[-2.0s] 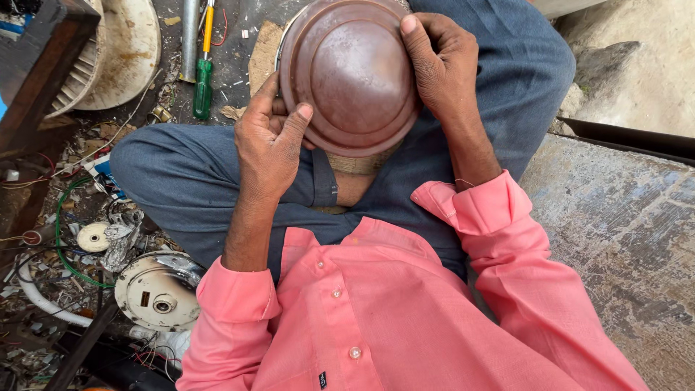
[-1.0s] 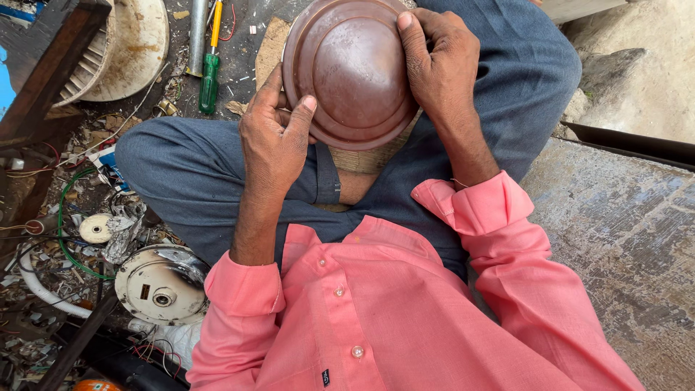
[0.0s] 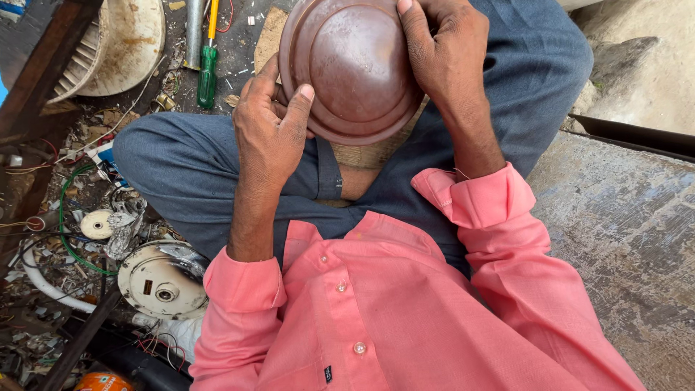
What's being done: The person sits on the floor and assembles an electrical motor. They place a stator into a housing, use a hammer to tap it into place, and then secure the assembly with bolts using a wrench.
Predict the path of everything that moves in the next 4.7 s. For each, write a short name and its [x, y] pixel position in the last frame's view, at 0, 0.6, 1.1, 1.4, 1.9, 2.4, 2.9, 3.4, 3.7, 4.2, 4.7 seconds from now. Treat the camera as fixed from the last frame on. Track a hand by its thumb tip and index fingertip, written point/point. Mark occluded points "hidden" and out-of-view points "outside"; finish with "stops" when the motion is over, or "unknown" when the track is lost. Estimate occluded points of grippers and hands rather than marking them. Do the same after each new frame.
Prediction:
maroon fan motor housing: [353, 65] [356, 66] [357, 69] [357, 62] [368, 54] [368, 42] [356, 57] [349, 61] [347, 59] [379, 84] [398, 125]
claw hammer with rebar handle: hidden hidden hidden hidden hidden hidden [188, 219] [227, 167] [266, 140] [270, 127] [301, 141]
short thick steel pipe: hidden hidden hidden hidden hidden hidden hidden hidden hidden [330, 59] [351, 88]
left hand: [309, 89]/[284, 51] [318, 82]/[280, 44] [335, 69]/[284, 32] [328, 60]/[293, 35] [294, 48]/[309, 52] [184, 173]/[157, 161] [191, 222]/[180, 222] [246, 184]/[237, 158] [303, 125]/[317, 77] [264, 129]/[250, 92] [397, 179]/[364, 131]
right hand: outside/[409, 1] [424, 7]/[408, 5] [427, 21]/[414, 2] [428, 9]/[402, 4] outside/[410, 0] [369, 47]/outside [354, 111]/outside [349, 121]/outside [350, 122]/outside outside [431, 37]/[427, 69]

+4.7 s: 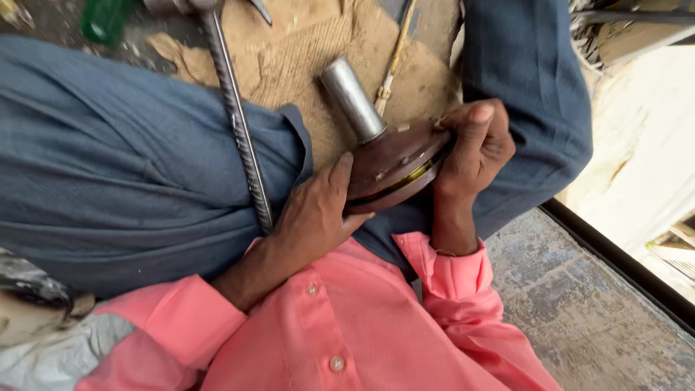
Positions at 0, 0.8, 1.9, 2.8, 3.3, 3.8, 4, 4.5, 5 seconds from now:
maroon fan motor housing: [399, 168] [405, 168] [378, 77] [382, 84] [384, 89] [379, 84] [382, 76] [378, 71] [378, 67]
claw hammer with rebar handle: [233, 109] [233, 109] [233, 109] [88, 155] [244, 166] [303, 168] [268, 204] [294, 200] [155, 52]
left hand: [371, 214]/[348, 150] [368, 219]/[348, 154] [311, 78]/[306, 112] [198, 222]/[153, 156] [324, 209]/[404, 174] [361, 226]/[448, 197] [347, 216]/[447, 186] [351, 213]/[434, 187] [189, 101]/[175, 27]
right hand: [483, 110]/[452, 126] [528, 97]/[442, 114] unknown

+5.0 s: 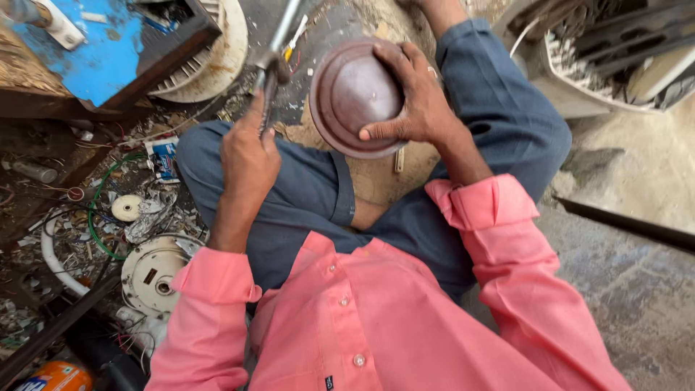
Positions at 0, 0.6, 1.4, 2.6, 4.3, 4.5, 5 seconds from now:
maroon fan motor housing: [364, 98] [369, 97] [302, 261] [356, 176] [353, 139] stops
claw hammer with rebar handle: [263, 114] [247, 118] stops
short thick steel pipe: hidden hidden [350, 111] [350, 111] [333, 73] [321, 120] [354, 137]
left hand: [272, 131]/[266, 92] [315, 74]/[319, 77] [233, 182]/[274, 199] [295, 151]/[324, 149] [345, 89]/[336, 66] [343, 142]/[318, 107] [363, 150]/[358, 121]
right hand: [366, 140]/[382, 50] [383, 99]/[406, 52] [345, 175]/[328, 194] [408, 135]/[385, 149] [387, 89]/[388, 120] stops

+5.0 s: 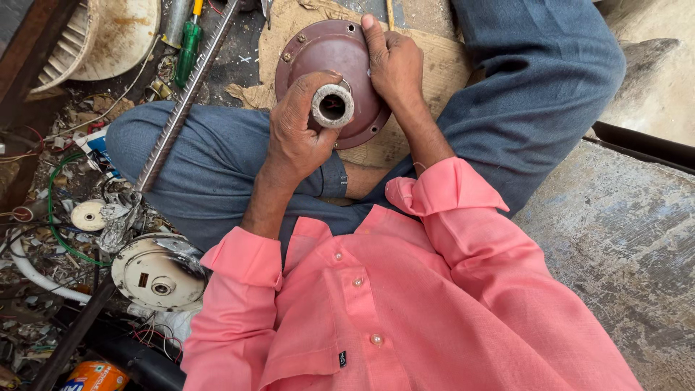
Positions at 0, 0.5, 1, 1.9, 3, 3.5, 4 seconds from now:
claw hammer with rebar handle: [189, 89] [189, 89] [215, 93] [264, 199] [209, 85] stops
short thick steel pipe: [331, 103] [347, 113] [344, 118] [342, 111] [342, 109] [344, 48] outside
left hand: [346, 111]/[333, 76] [254, 96]/[240, 60] [222, 105]/[207, 72] [275, 207]/[285, 166] [325, 122]/[318, 41] [338, 136]/[320, 40] [335, 139]/[322, 42]
right hand: [364, 13]/[374, 57] [329, 136]/[329, 86] [325, 129]/[329, 90] [330, 126]/[329, 82] [322, 123]/[329, 82] outside [359, 22]/outside

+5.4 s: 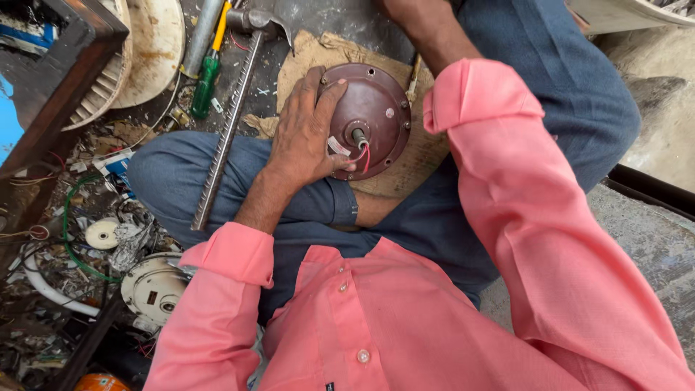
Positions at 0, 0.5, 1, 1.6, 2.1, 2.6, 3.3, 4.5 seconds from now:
maroon fan motor housing: [355, 121] [337, 154] [353, 123] [357, 124] [352, 121] [347, 118] [353, 117] [358, 122]
left hand: [348, 169]/[340, 82] [352, 162]/[334, 80] [349, 166]/[342, 82] [342, 177]/[343, 87] [358, 167]/[321, 98] [307, 109]/[305, 92] [306, 107]/[307, 91] [310, 111]/[312, 98]

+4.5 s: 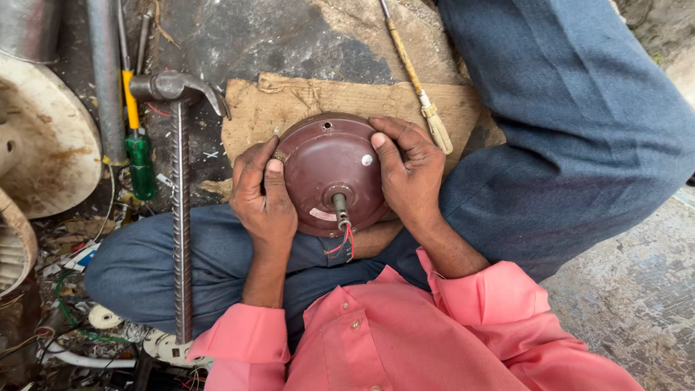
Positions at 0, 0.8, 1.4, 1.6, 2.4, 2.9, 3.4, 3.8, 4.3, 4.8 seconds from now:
left hand: [274, 160]/[272, 143] [274, 160]/[273, 138] [281, 153]/[283, 133] [284, 149]/[289, 130] [280, 148]/[279, 130] [283, 130]/[277, 138] [298, 114]/[271, 129] [284, 125]/[272, 141] [274, 144]/[272, 153] [279, 138]/[273, 150]
right hand: [377, 137]/[375, 123] [379, 137]/[378, 121] [383, 142]/[380, 126] [385, 144]/[382, 126] [381, 133]/[372, 118] [377, 121]/[374, 110] [370, 99]/[369, 97] [374, 96]/[374, 112] [362, 104]/[374, 129] [371, 102]/[374, 125]

